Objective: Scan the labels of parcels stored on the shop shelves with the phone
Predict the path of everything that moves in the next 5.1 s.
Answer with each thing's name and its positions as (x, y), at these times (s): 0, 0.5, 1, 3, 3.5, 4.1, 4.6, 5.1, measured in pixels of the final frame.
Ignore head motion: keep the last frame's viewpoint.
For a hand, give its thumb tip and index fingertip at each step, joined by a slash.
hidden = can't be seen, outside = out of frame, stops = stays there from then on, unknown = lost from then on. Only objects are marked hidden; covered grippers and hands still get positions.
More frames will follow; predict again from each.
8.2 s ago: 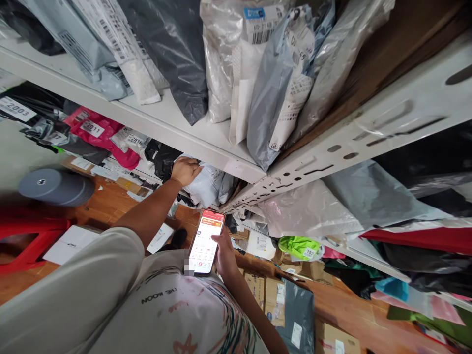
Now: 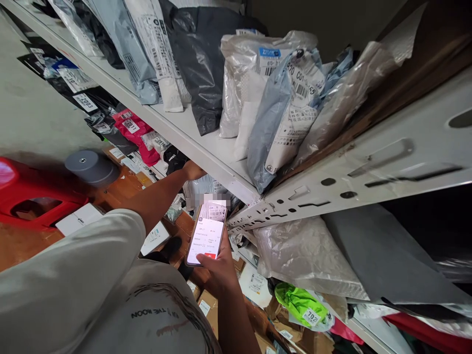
smartphone with lit screen: (207, 234) (199, 245) (190, 264) (188, 258) stops
right hand: (195, 256)/(212, 222) (202, 250)/(208, 232) (205, 232)/(200, 233) (198, 259)/(205, 241) (199, 255)/(205, 241) (198, 259)/(205, 241) stops

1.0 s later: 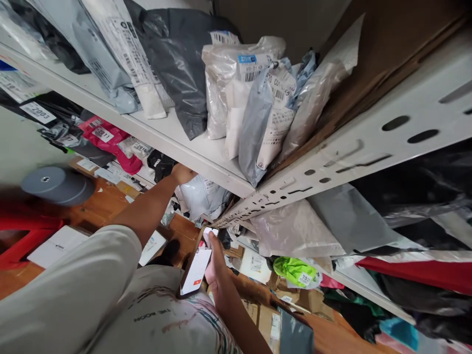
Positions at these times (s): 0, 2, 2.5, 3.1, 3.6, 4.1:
right hand: (207, 231)/(202, 233) (205, 256)/(208, 239) (206, 253)/(208, 238) (206, 257)/(208, 238) stops

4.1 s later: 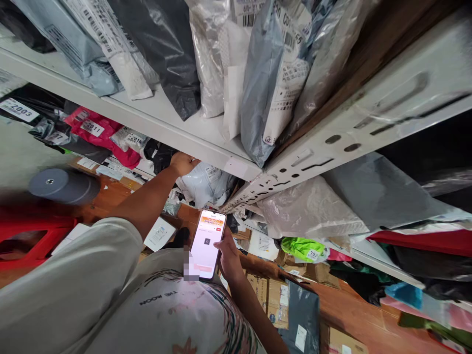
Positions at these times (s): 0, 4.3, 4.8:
right hand: (215, 244)/(216, 226) (204, 253)/(212, 229) (206, 239)/(214, 225)

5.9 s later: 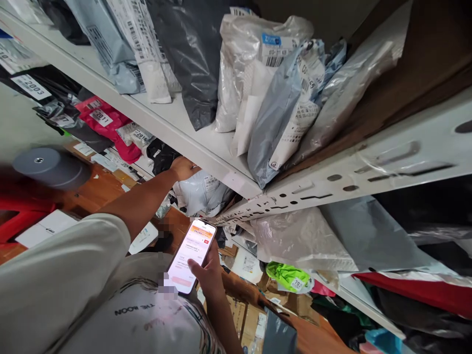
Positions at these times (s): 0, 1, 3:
right hand: (187, 262)/(200, 238) (187, 261)/(201, 238) (205, 229)/(200, 231)

